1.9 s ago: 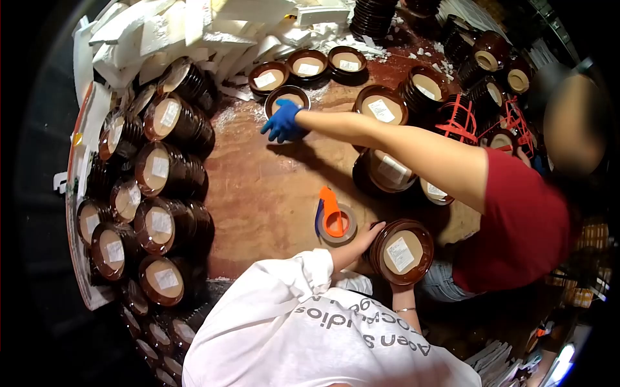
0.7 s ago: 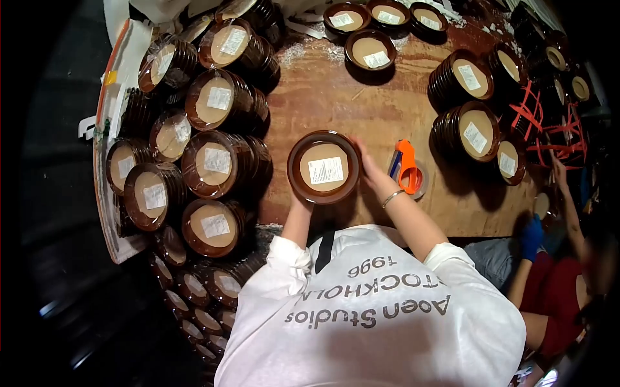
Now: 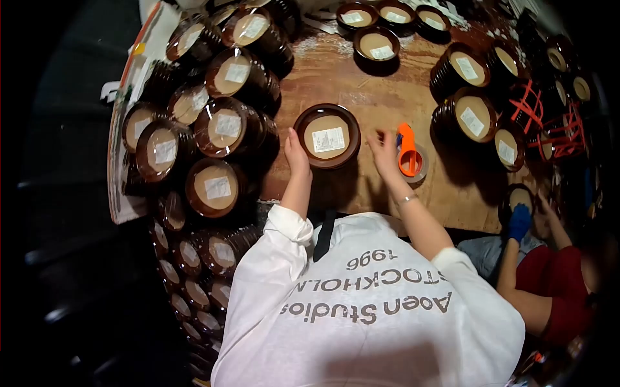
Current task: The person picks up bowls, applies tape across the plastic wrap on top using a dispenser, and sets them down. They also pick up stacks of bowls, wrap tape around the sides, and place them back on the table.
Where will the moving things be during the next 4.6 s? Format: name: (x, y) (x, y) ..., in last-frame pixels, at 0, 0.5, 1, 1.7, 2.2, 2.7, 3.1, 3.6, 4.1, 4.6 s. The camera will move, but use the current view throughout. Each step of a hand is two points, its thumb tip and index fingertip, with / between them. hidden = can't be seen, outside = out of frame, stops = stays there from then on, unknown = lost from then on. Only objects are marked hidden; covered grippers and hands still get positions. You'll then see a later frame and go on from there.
orange and blue tape dispenser: (410, 156) (408, 154) (390, 169) (343, 164) (315, 189) (312, 221) (306, 231) (306, 242) (304, 243) (298, 242)
left hand: (289, 128)/(301, 128) (288, 188)/(286, 177) (362, 217)/(361, 190) (323, 221)/(310, 194) (272, 188)/(282, 157) (283, 234)/(287, 225) (276, 253)/(278, 241) (268, 263)/(270, 256) (273, 243)/(275, 214) (282, 244)/(280, 218)
right hand: (370, 136)/(377, 130) (388, 162)/(402, 157) (407, 184)/(397, 172) (381, 183)/(355, 165) (344, 228)/(335, 193) (339, 251)/(327, 229) (333, 256)/(327, 237) (332, 256)/(327, 243) (326, 261)/(316, 244) (332, 275)/(318, 249)

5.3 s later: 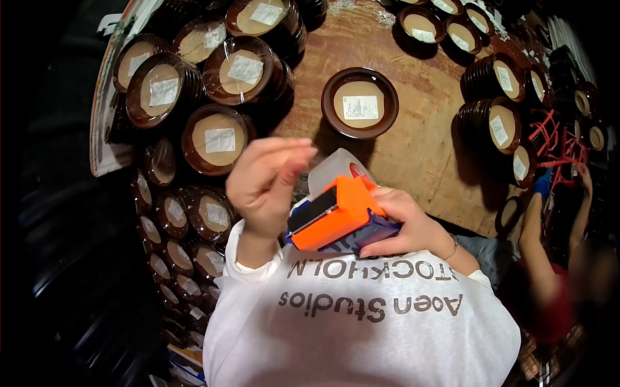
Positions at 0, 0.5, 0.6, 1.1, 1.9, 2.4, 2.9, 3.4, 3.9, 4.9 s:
orange and blue tape dispenser: (339, 205) (527, 223) (550, 214) (313, 30) (322, 20) (395, 46) (429, 64) (493, 187) (443, 181) (433, 212)
left hand: (303, 158)/(304, 149) (208, 100)/(229, 93) (260, 109)/(273, 105) (300, 117)/(307, 117) (335, 122)/(331, 128) (321, 111)/(323, 109) (360, 133)/(361, 119) (368, 138)/(372, 119) (349, 137)/(360, 120) (348, 139)/(357, 122)
right hand: (365, 254)/(361, 215) (530, 270)/(534, 222) (552, 260)/(559, 204) (311, 28)/outside (310, 15)/outside (387, 39)/(412, 15) (432, 57)/(443, 51) (490, 189)/(497, 186) (441, 183)/(444, 184) (436, 219)/(435, 222)

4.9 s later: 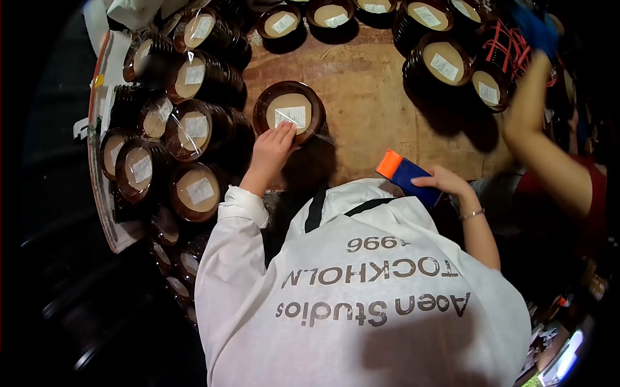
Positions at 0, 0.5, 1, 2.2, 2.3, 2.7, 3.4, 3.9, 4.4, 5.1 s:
stack of brown ceramic bowls: (289, 114) (288, 115) (288, 115) (294, 116) (294, 116) (291, 119) (290, 117) (306, 122) (318, 119) (302, 122)
orange and blue tape dispenser: (409, 178) (421, 194) (379, 152) (358, 134) (357, 130) (403, 145) (341, 139) (324, 82) (289, 63) (239, 164)
left hand: (295, 147)/(294, 129) (294, 147)/(292, 129) (294, 147)/(291, 132) (331, 152)/(336, 137) (331, 152)/(336, 137) (343, 151)/(348, 136) (275, 84)/(287, 90) (277, 134)/(291, 124) (280, 146)/(296, 133) (180, 177)/(176, 137)
right hand: (412, 183)/(417, 187) (429, 204)/(428, 205) (369, 149)/(383, 150) (344, 140)/(348, 128) (349, 136)/(357, 127) (404, 139)/(403, 152) (348, 127)/(337, 135) (317, 96)/(321, 98) (289, 75)/(298, 71) (286, 200)/(268, 168)

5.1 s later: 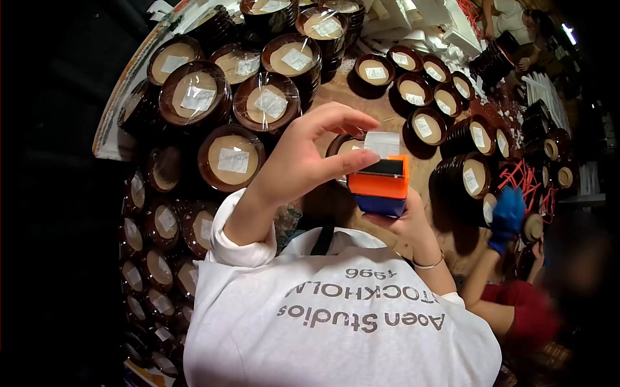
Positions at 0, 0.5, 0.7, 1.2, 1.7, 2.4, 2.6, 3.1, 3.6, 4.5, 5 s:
stack of brown ceramic bowls: (342, 155) (342, 155) (342, 155) (342, 155) (342, 155) (342, 155) (342, 155) (342, 155) (375, 161) (412, 161) (419, 133)
orange and blue tape dispenser: (380, 176) (404, 203) (392, 226) (539, 169) (397, 72) (398, 78) (404, 82) (441, 116) (448, 178) (429, 200) (406, 179)
left hand: (370, 155)/(371, 121) (389, 152)/(393, 149) (242, 71)/(260, 58) (224, 172)/(230, 168) (301, 156)/(304, 158) (325, 162)/(324, 165) (322, 164)/(322, 166) (327, 159)/(328, 160) (355, 192)/(363, 172) (356, 180)/(366, 165) (370, 126)/(377, 108)
right hand: (366, 221)/(369, 190) (398, 256)/(393, 221) (413, 265)/(408, 235) (560, 211)/(549, 162) (440, 79)/(415, 57) (418, 80)/(420, 64) (425, 86)/(421, 69) (458, 123)/(458, 110) (460, 184)/(462, 176) (433, 200)/(430, 205) (418, 173)/(406, 178)

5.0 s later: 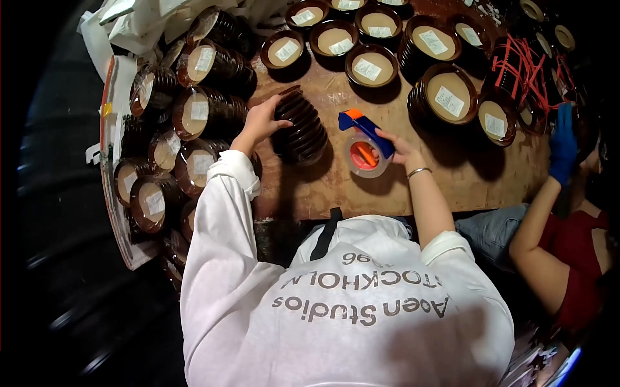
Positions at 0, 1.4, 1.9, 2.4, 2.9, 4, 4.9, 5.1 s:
stack of brown ceramic bowls: (298, 127) (300, 149) (302, 146) (308, 144) (311, 133) (287, 132) (295, 130) (293, 133)
orange and blue tape dispenser: (367, 144) (369, 172) (367, 172) (372, 182) (362, 172) (320, 140) (358, 178) (359, 186)
left hand: (289, 124)/(284, 101) (266, 178)/(264, 157) (265, 162)/(280, 136) (291, 178)/(280, 144) (298, 142)/(289, 142) (297, 165)/(274, 121) (306, 161)/(276, 126) (308, 163)/(284, 134)
right hand: (376, 131)/(369, 142) (382, 154)/(373, 162) (382, 153)/(371, 160) (389, 165)/(377, 174) (382, 163)/(366, 170) (309, 131)/(307, 150) (348, 180)/(353, 187) (341, 181)/(348, 185)

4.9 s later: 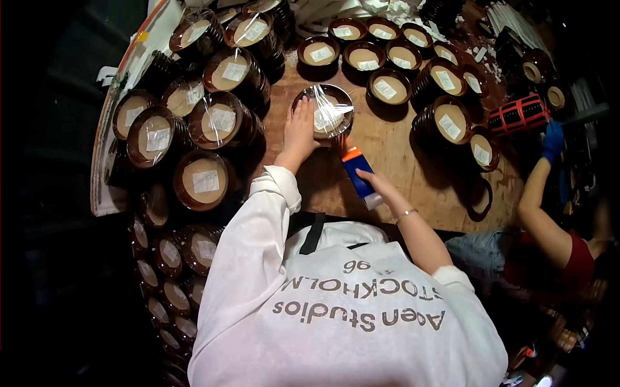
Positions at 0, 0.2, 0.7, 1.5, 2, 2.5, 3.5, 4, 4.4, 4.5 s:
stack of brown ceramic bowls: (324, 113) (324, 113) (322, 114) (324, 117) (329, 117) (319, 138) (270, 331) (265, 344) (267, 343) (266, 349)
orange and blue tape dispenser: (360, 176) (358, 186) (394, 155) (381, 158) stops
left hand: (325, 144)/(313, 102) (328, 144)/(322, 108) (329, 153)/(346, 142) (318, 173)/(312, 174) (295, 105)/(310, 108) (282, 147)/(294, 145) (275, 352)/(267, 342) (276, 362)/(268, 352) (273, 359)/(264, 349) (271, 363)/(260, 352)
right hand: (358, 170)/(358, 180) (348, 173)/(351, 180) (374, 155)/(389, 158) (355, 118)/(339, 118) (349, 116)/(337, 115) (326, 121)/(313, 126) (249, 324)/(252, 330) (243, 336)/(249, 340) (253, 326)/(258, 328) (254, 332)/(258, 337)

